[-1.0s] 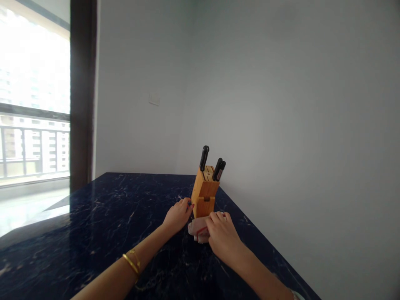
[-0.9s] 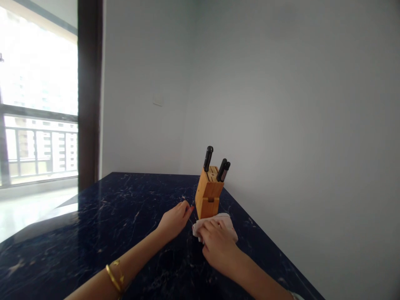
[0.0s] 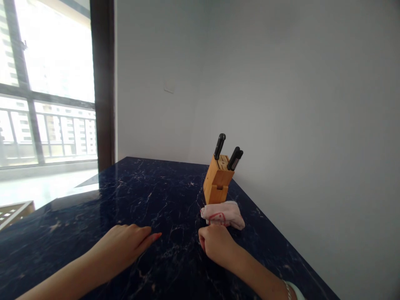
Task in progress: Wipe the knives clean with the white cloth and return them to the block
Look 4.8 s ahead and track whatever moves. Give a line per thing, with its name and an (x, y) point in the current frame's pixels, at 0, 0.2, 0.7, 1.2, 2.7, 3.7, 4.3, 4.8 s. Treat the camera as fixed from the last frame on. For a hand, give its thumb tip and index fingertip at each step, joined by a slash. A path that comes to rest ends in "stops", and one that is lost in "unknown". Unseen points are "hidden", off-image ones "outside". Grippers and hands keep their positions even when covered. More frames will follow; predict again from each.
left hand: (158, 232)/(145, 245) (150, 234)/(141, 242) (149, 246)/(158, 220) (150, 253)/(161, 224) (152, 258)/(161, 230) (152, 258)/(161, 231) (152, 257)/(161, 229) (146, 243)/(154, 218)
right hand: (209, 242)/(204, 248) (208, 245)/(204, 252) (207, 246)/(203, 254) (207, 246)/(203, 254) (207, 250)/(202, 254) (207, 250)/(201, 254) (207, 250)/(202, 255) (229, 201)/(226, 200)

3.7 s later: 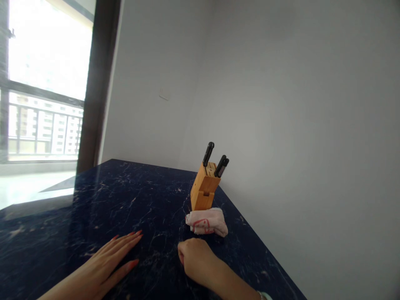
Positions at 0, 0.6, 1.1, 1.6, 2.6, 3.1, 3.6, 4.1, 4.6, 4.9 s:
wooden knife block: (204, 187) (204, 187) (204, 187) (203, 186) (155, 186) (114, 183) (107, 180) stops
white cloth with red print: (208, 222) (208, 222) (208, 222) (208, 222) (208, 222) (208, 222) (208, 222) (198, 223) (158, 223) (81, 226)
black-handled cleaver: (208, 155) (208, 155) (208, 155) (207, 155) (157, 145) (114, 136) (106, 134) stops
left hand: (129, 268)/(143, 237) (129, 267)/(142, 235) (124, 251)/(136, 223) (117, 230)/(127, 210) (109, 232)/(115, 213) (115, 240)/(101, 255) (110, 238)/(100, 253) (113, 241)/(99, 257) (110, 270)/(90, 285) (105, 278)/(84, 292)
right hand: (189, 259)/(182, 264) (189, 258)/(184, 264) (214, 207)/(211, 206) (203, 194)/(211, 183) (150, 195)/(155, 183) (99, 194)/(129, 175) (112, 199)/(121, 183) (207, 232)/(202, 222) (159, 231)/(155, 224) (86, 232)/(87, 220)

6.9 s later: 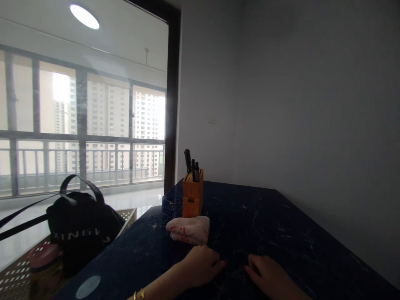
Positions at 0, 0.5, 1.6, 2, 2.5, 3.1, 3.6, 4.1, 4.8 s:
wooden knife block: (193, 194) (193, 194) (193, 194) (193, 194) (193, 194) (193, 194) (193, 193) (207, 196) (228, 200)
white cloth with red print: (189, 229) (189, 229) (189, 229) (189, 229) (189, 229) (189, 229) (190, 228) (194, 230) (236, 240)
black-handled cleaver: (188, 163) (188, 163) (188, 163) (188, 163) (188, 163) (188, 163) (186, 161) (200, 162) (223, 164)
left hand: (225, 261)/(215, 269) (223, 262)/(215, 270) (223, 261)/(215, 270) (223, 261)/(215, 271) (223, 262)/(215, 271) (189, 207)/(185, 215) (188, 207)/(181, 198) unknown
right hand: (247, 265)/(252, 276) (247, 265)/(254, 276) (248, 264)/(255, 276) (248, 266)/(254, 276) (248, 265)/(255, 277) (245, 262)/(249, 269) (204, 233)/(212, 243) (211, 241)/(216, 242) (259, 248)/(264, 249)

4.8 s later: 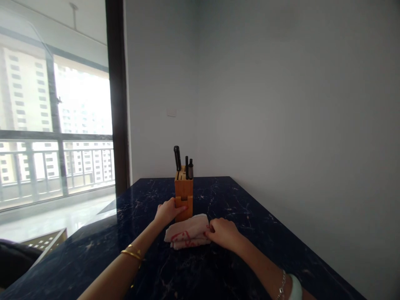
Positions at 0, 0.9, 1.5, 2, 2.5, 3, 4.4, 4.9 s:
wooden knife block: (184, 195) (206, 190) (208, 189) (197, 192) stops
white cloth with red print: (188, 232) (213, 225) (216, 222) (215, 221) (211, 225) stops
black-handled cleaver: (177, 159) (202, 159) (204, 159) (206, 159) (206, 159) (205, 159) (167, 187) (167, 225)
left hand: (186, 206)/(178, 203) (210, 203)/(200, 202) (209, 206)/(203, 204) (203, 202)/(194, 196) (188, 225)/(187, 225) (177, 227)/(179, 240) (148, 204)/(172, 216) (165, 223)/(172, 226)
right hand: (208, 232)/(212, 233) (230, 221)/(232, 220) (230, 223)/(232, 224) (230, 218)/(232, 221) (233, 197)/(233, 197) (203, 151)/(210, 149) (155, 195)/(151, 183) (182, 227)/(172, 215)

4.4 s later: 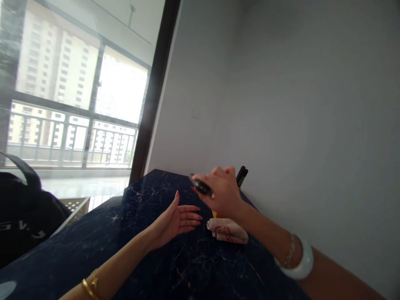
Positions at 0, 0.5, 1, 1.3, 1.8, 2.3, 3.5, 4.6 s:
white cloth with red print: (227, 231) (227, 231) (221, 228) (229, 227) (248, 218) (230, 232) (236, 246) (244, 248)
black-handled cleaver: (199, 184) (184, 219) (183, 224) (181, 226) (182, 231) (184, 232) (185, 238) (188, 236)
left hand: (180, 195)/(198, 211) (187, 216)/(192, 221) (184, 229)/(189, 233) (181, 223)/(181, 233) (181, 220)/(177, 239) (181, 223)/(178, 241) (181, 242)/(178, 238) (186, 244)/(183, 239)
right hand: (197, 189)/(194, 178) (203, 224)/(196, 211) (227, 229)/(224, 226) (237, 217)/(234, 215) (257, 189)/(255, 185) (220, 201)/(220, 203) (197, 227)/(195, 228) (202, 228)/(200, 232)

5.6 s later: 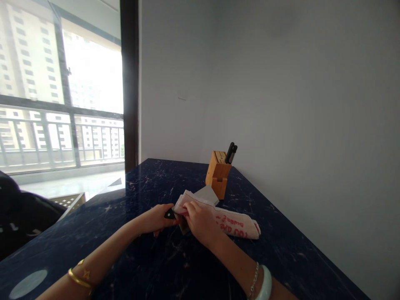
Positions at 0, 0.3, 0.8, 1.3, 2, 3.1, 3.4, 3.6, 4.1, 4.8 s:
white cloth with red print: (225, 221) (231, 221) (227, 221) (225, 223) (231, 222) (233, 222) (233, 222) (229, 222) (231, 222) (225, 222)
right hand: (190, 211)/(186, 206) (196, 207)/(192, 201) (193, 210)/(188, 204) (186, 215)/(181, 217) (196, 204)/(190, 204) (197, 203)/(193, 203) (197, 203)/(193, 202) (195, 205)/(189, 205) (195, 205)/(190, 201) (191, 208)/(185, 205)

